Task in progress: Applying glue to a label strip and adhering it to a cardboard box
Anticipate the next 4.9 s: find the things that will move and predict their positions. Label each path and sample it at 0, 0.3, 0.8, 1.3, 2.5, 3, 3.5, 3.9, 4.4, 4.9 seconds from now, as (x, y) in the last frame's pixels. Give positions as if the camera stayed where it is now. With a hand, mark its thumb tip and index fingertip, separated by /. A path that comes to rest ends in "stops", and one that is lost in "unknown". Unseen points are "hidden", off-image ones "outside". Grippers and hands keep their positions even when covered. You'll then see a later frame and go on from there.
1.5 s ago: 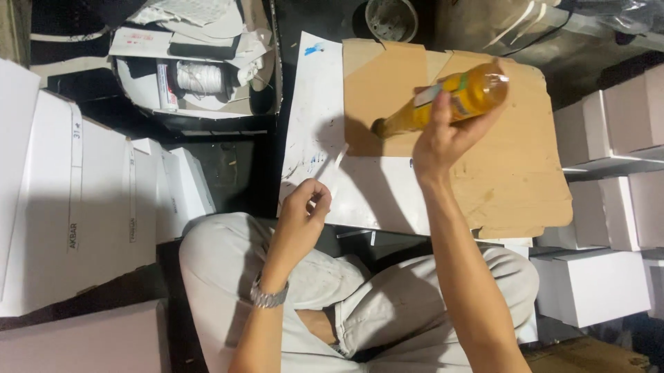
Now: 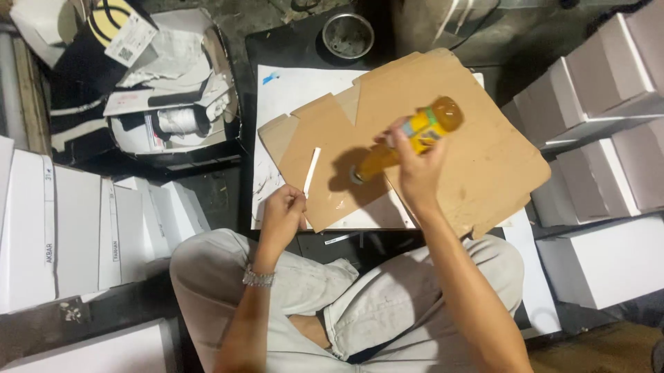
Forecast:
glue bottle with yellow label: (409, 138) (329, 129) (355, 108) (361, 113) (389, 102) (343, 129) (372, 110) (341, 134) (341, 131) (342, 126)
flat brown cardboard sheet: (415, 147) (396, 140) (396, 140) (396, 140) (413, 135) (428, 129) stops
left hand: (301, 197)/(305, 201) (297, 194)/(298, 197) (286, 188)/(292, 190) (294, 184)/(306, 192) (294, 193)/(301, 199) (295, 195)/(300, 202) (292, 198)/(298, 204) stops
right hand: (391, 128)/(407, 118) (302, 135)/(315, 117) (335, 103)/(354, 87) (340, 106)/(362, 94) (372, 90)/(391, 84) (323, 122)/(341, 114) (352, 100)/(374, 94) (321, 129)/(347, 116) (320, 130)/(344, 118) (322, 125)/(346, 113)

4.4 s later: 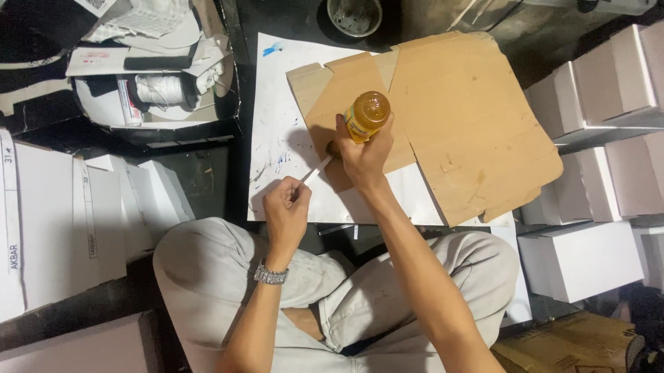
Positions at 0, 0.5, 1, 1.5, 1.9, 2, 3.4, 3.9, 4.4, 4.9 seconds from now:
glue bottle with yellow label: (361, 121) (364, 116) (367, 116) (448, 134) (530, 197) (524, 209) (434, 144) (309, 110) (304, 140) outside
white label strip: (315, 171) (315, 173) (310, 175) (268, 232) (405, 167) (446, 107) (281, 266) (247, 306) (247, 317) (249, 305)
flat brown cardboard sheet: (435, 123) (435, 123) (435, 123) (435, 123) (435, 123) (435, 123) (432, 140) (425, 140) stops
left hand: (302, 190)/(307, 197) (300, 192)/(306, 198) (290, 198)/(294, 203) (259, 244)/(269, 252) (379, 191)/(383, 197) (389, 141)/(392, 144) (254, 306)/(257, 281) (223, 343)/(241, 310) (221, 350)/(241, 312) (222, 336)/(245, 301)
right hand: (338, 118)/(367, 108) (341, 113)/(370, 103) (345, 113)/(372, 102) (473, 117)/(471, 120) (571, 190)/(542, 182) (565, 201)/(540, 187) (455, 126)/(423, 122) (315, 89)/(309, 92) (287, 123)/(308, 113) outside

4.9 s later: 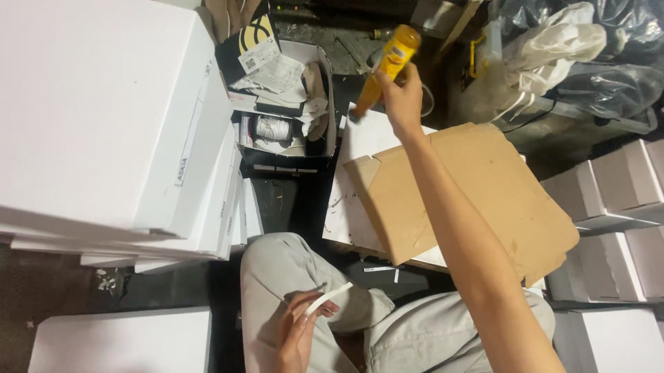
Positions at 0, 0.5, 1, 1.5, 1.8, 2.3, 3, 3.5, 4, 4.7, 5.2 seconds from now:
glue bottle with yellow label: (385, 73) (365, 106) (364, 130) (351, 135) (343, 145) (343, 145) stops
white label strip: (328, 297) (325, 292) (326, 293) (327, 292) (326, 291) (326, 293) (407, 301) (468, 366) (466, 367) (452, 356) (458, 285)
left hand: (305, 318)/(322, 295) (302, 311)/(323, 295) (305, 312)/(320, 292) (306, 312)/(322, 294) (305, 311)/(321, 292) (305, 311)/(321, 291) (378, 321)/(373, 281) outside/(460, 338) outside/(463, 342) (397, 339)/(397, 303) (368, 228)/(363, 202)
right hand: (376, 72)/(385, 64) (352, 116)/(368, 100) (350, 137)/(360, 124) (338, 142)/(348, 125) (336, 157)/(344, 134) (334, 156)/(353, 123) (462, 324)/(464, 315) (480, 372)/(487, 357) (476, 372)/(482, 369) outside (475, 324)/(475, 323)

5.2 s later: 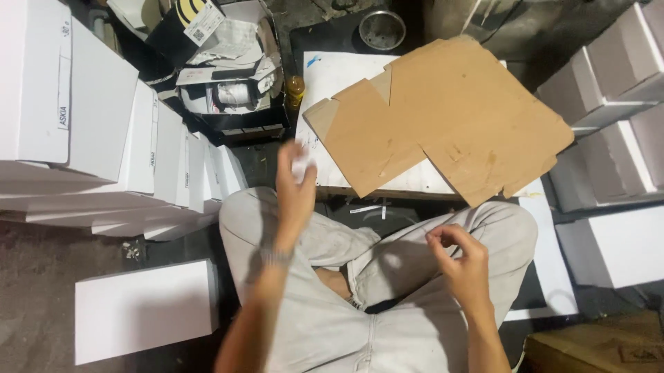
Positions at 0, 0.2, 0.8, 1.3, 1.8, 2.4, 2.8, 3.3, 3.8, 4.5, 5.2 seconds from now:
glue bottle with yellow label: (295, 91) (294, 81) (292, 52) (276, 84) (278, 98) (288, 101) stops
white label strip: (413, 205) (423, 192) (432, 191) (433, 198) (432, 201) (431, 199) (443, 214) (479, 268) (589, 327) (630, 359) (615, 364)
white cardboard box: (618, 249) (618, 249) (618, 249) (618, 249) (618, 249) (618, 249) (618, 249) (618, 249) (618, 249) (658, 246) outside
left hand: (311, 165)/(301, 141) (299, 104)/(304, 71) (286, 60)/(292, 41) (260, 91)/(254, 67) (261, 109)/(255, 80) (280, 116)/(267, 85) (340, 160)/(332, 134) (430, 217)/(448, 221) (541, 266)/(540, 271) (619, 256)/(578, 244) (631, 261)/(587, 247)
right hand: (430, 238)/(430, 237) (433, 227)/(433, 228) (435, 226)/(435, 228) (433, 229)/(433, 230) (432, 228)/(431, 229) (432, 228)/(431, 230) (447, 243)/(449, 246) (499, 306)/(501, 308) (578, 356)/(576, 355) outside outside

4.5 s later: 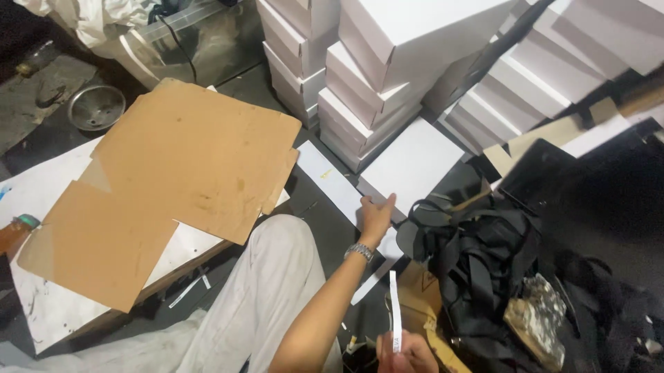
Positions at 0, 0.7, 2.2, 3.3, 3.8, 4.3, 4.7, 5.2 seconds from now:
white label strip: (395, 311) (398, 316) outside (148, 370) (176, 340) (169, 313) (171, 313) (76, 331)
white cardboard box: (411, 169) (408, 177) outside outside outside outside outside outside
left hand: (392, 195)/(373, 197) (390, 201)/(370, 201) outside outside outside outside outside outside
right hand: (400, 359)/(394, 357) (397, 350)/(396, 359) outside outside outside (178, 346)/(196, 348) (181, 341)/(195, 341) (95, 344)/(108, 344)

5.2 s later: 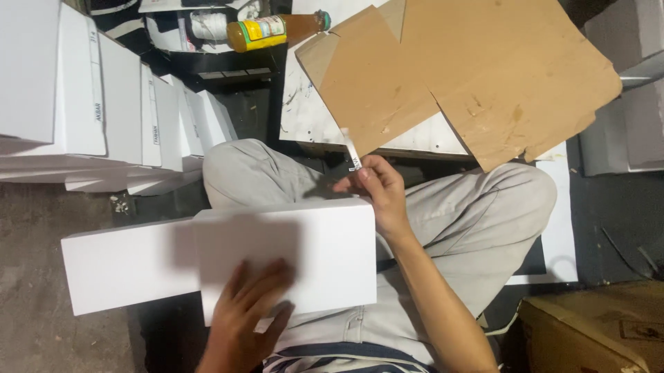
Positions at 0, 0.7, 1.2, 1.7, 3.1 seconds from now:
white label strip: (351, 149) (486, 253) (482, 254) (452, 260) (406, 249)
white cardboard box: (287, 259) (368, 243) (372, 232) stops
left hand: (291, 308)/(290, 288) (378, 285)/(383, 263) (428, 301)/(435, 284) (433, 302)/(436, 291) (409, 292)/(407, 293)
right hand: (361, 171)/(362, 176) (476, 279)/(464, 292) (468, 297)/(467, 295) (452, 309)/(445, 301) (429, 297)/(417, 290)

